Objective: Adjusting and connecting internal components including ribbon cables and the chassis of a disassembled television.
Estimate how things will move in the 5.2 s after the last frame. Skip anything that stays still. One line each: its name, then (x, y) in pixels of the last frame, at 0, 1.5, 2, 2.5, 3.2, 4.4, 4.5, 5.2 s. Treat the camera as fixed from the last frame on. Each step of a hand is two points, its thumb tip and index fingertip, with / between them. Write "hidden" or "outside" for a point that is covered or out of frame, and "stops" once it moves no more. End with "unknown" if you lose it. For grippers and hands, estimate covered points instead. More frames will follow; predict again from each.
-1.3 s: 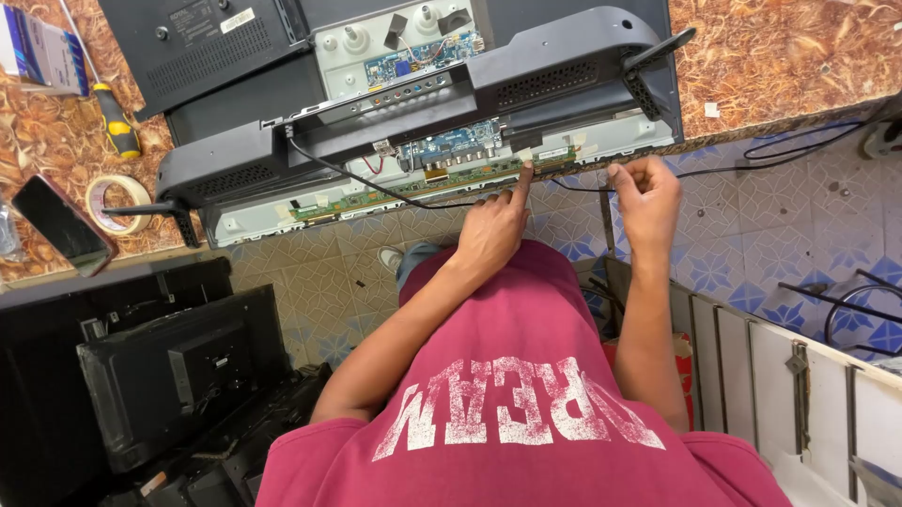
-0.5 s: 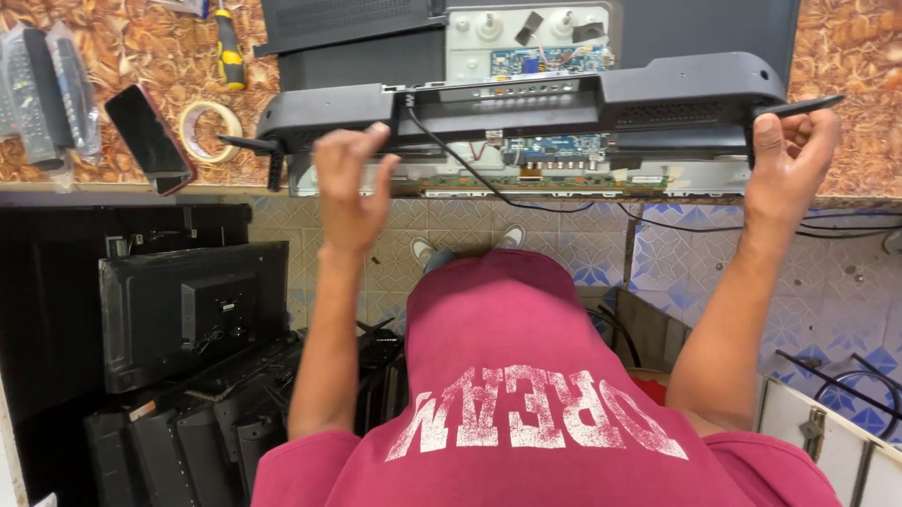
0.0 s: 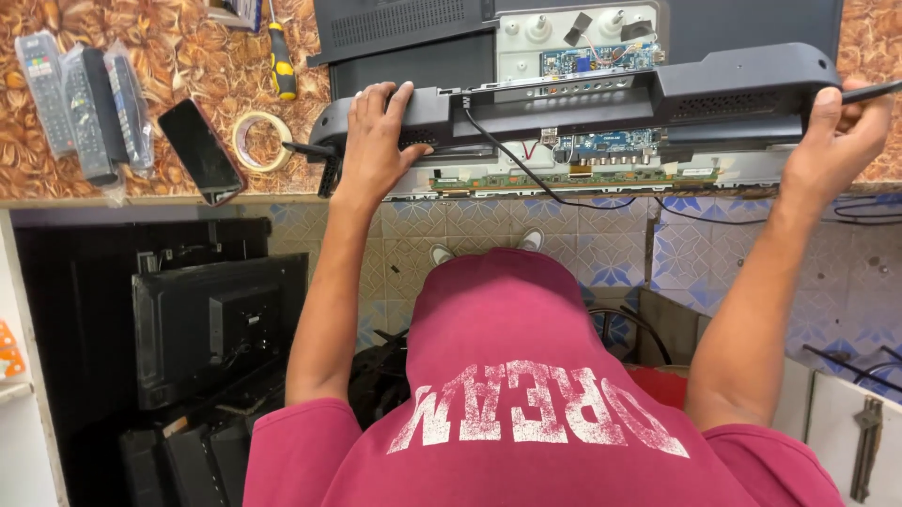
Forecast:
dark grey TV bottom cover with stand legs: (571, 107) (593, 182) stops
left hand: (427, 148)/(408, 87) (461, 212)/(456, 157) (462, 216)/(458, 159) (460, 213)/(458, 158) (460, 210)/(458, 157) (459, 207)/(459, 155) (460, 208)/(459, 155) (475, 207)/(470, 154)
right hand: (834, 90)/(844, 86) (846, 197)/(845, 195) (841, 201)/(840, 198) (831, 201)/(829, 200) (830, 202)/(828, 199) (830, 201)/(827, 196) (830, 200)/(826, 197) (821, 192)/(827, 197)

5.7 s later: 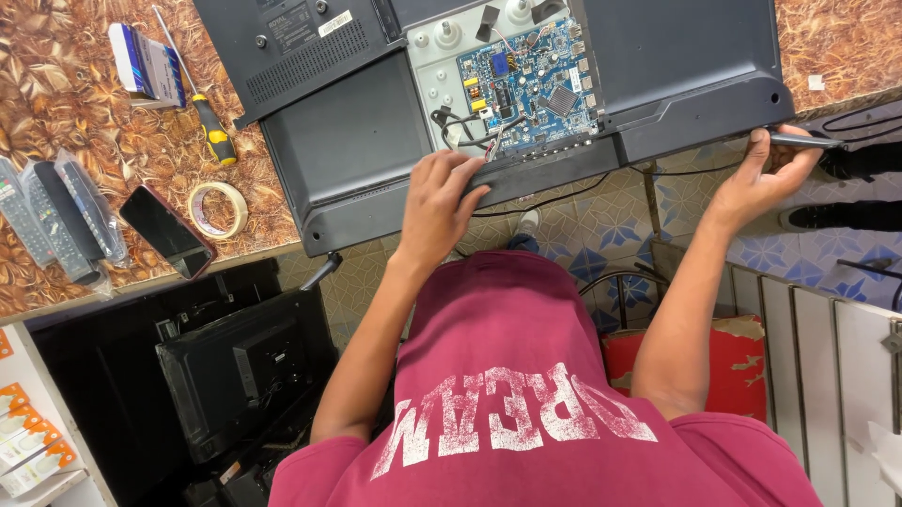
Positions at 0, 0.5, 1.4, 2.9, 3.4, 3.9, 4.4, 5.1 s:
dark grey TV bottom cover with stand legs: (547, 169) (550, 168) (547, 167) (521, 168) (527, 170) (527, 168) (530, 167) (536, 167)
left hand: (487, 186)/(481, 161) (494, 170)/(498, 153) (479, 163)/(506, 144) (378, 247)/(354, 184) (375, 237)/(359, 185) (371, 231)/(355, 186) (371, 230)/(357, 187) (427, 225)/(411, 169)
right hand: (770, 129)/(781, 131) (773, 126)/(780, 123) (774, 124)/(779, 124) (559, 131)/(567, 122) (560, 136)/(569, 125) (580, 176)/(610, 101) (653, 159)/(667, 88) (650, 158)/(670, 90)

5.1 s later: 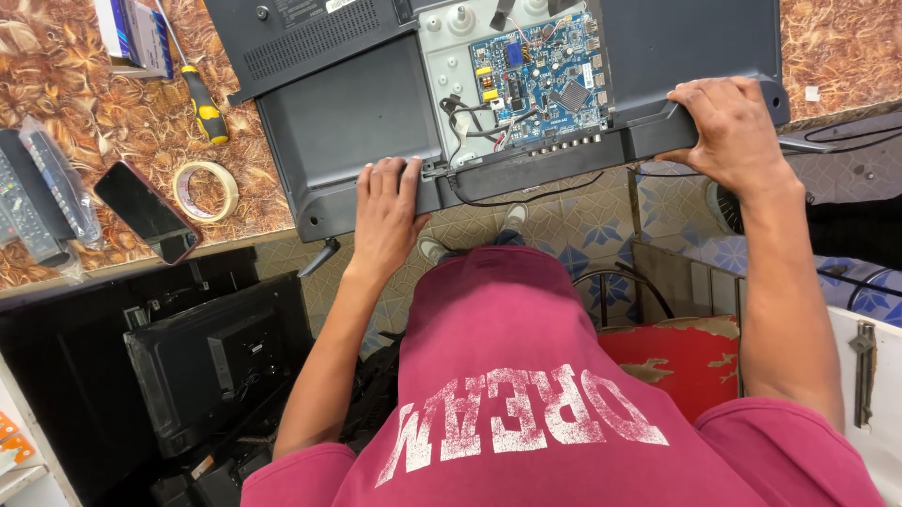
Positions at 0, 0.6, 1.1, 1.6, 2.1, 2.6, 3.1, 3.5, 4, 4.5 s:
dark grey TV bottom cover with stand legs: (541, 165) (542, 162) (543, 162) (546, 160) (545, 161) (537, 163) (536, 162) (535, 161) (494, 185) (494, 185)
left hand: (428, 218)/(416, 160) (426, 214)/(418, 161) (432, 211)/(432, 151) (459, 205)/(463, 142) (461, 208)/(464, 143) (429, 213)/(427, 139) (427, 217)/(425, 153) (437, 259)/(433, 253) (348, 236)/(352, 228) (354, 229)/(352, 225)
right hand: (652, 162)/(676, 95) (655, 165)/(676, 95) (658, 168)/(672, 85) (614, 174)/(623, 112) (610, 172)/(625, 114) (608, 173)/(625, 114) (609, 172)/(625, 113) (609, 186)/(614, 99) (378, 240)/(326, 187) (360, 232)/(318, 184)

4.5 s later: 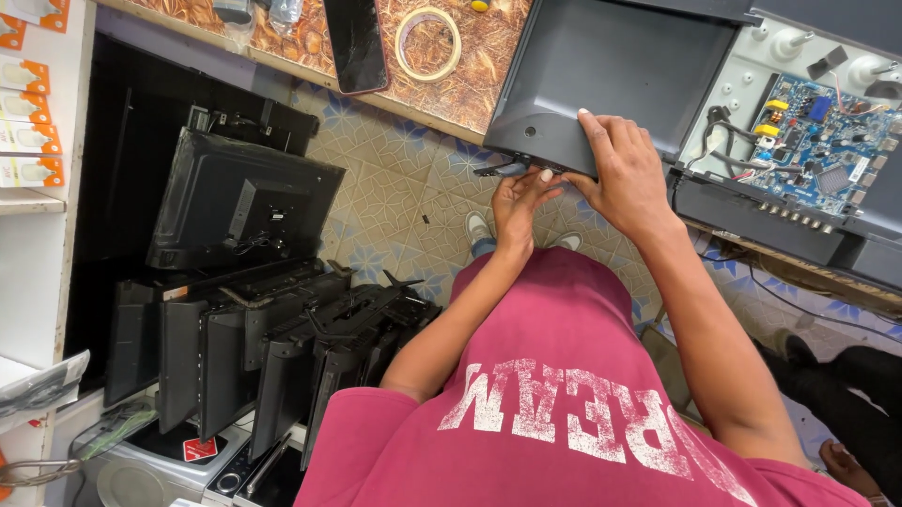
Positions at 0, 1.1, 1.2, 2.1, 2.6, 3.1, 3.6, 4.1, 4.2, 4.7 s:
dark grey TV bottom cover with stand legs: (747, 215) (755, 215) (756, 214) (740, 206) (724, 209) (709, 207) (696, 203) (701, 203) (683, 198) (705, 202)
left hand: (547, 173)/(538, 167) (543, 166)/(538, 170) (547, 164)/(538, 167) (571, 147)/(551, 165) (643, 173)/(617, 186) (641, 176)/(633, 189) (622, 170)/(604, 180) (634, 172)/(617, 188) (632, 174)/(618, 191) (692, 215)/(707, 138)
right hand: (566, 180)/(582, 112) (566, 178)/(582, 115) (564, 176)/(580, 112) (579, 168)/(618, 105) (808, 253)/(771, 252) (779, 232)/(761, 244) outside outside outside outside

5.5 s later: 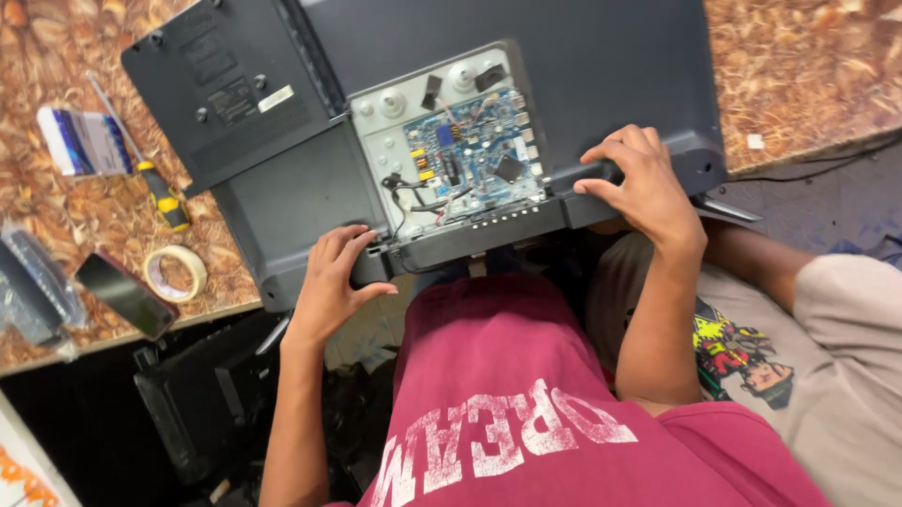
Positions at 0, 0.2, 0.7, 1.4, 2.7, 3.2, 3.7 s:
left hand: (396, 292)/(376, 235) (395, 288)/(373, 233) (382, 271)/(365, 230) (477, 208)/(482, 209) (795, 158)/(792, 152) (796, 155)/(792, 150) (783, 157)/(780, 153)
right hand: (580, 187)/(588, 164) (573, 178)/(576, 166) (416, 296)/(435, 300) (726, 221)/(684, 214) unknown

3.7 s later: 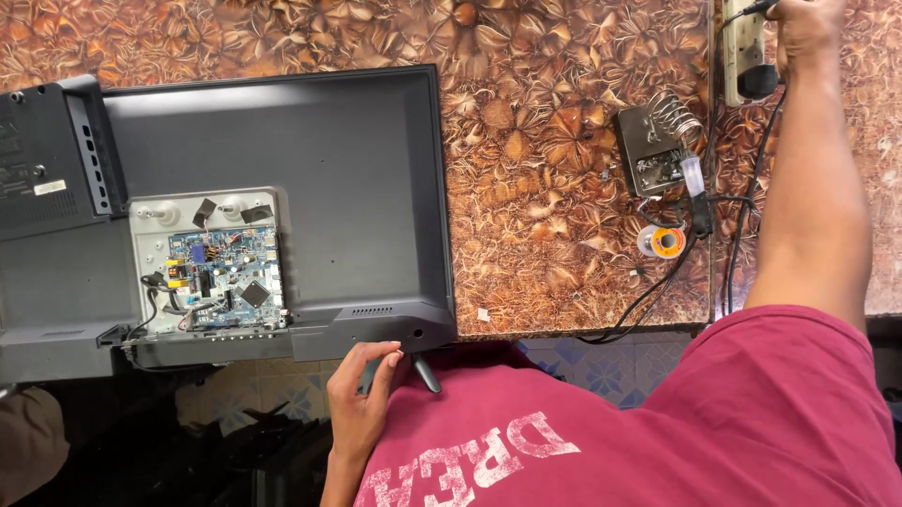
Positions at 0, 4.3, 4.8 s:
left hand: (393, 356)/(399, 351) (356, 398)/(360, 387) (253, 427)/(259, 420)

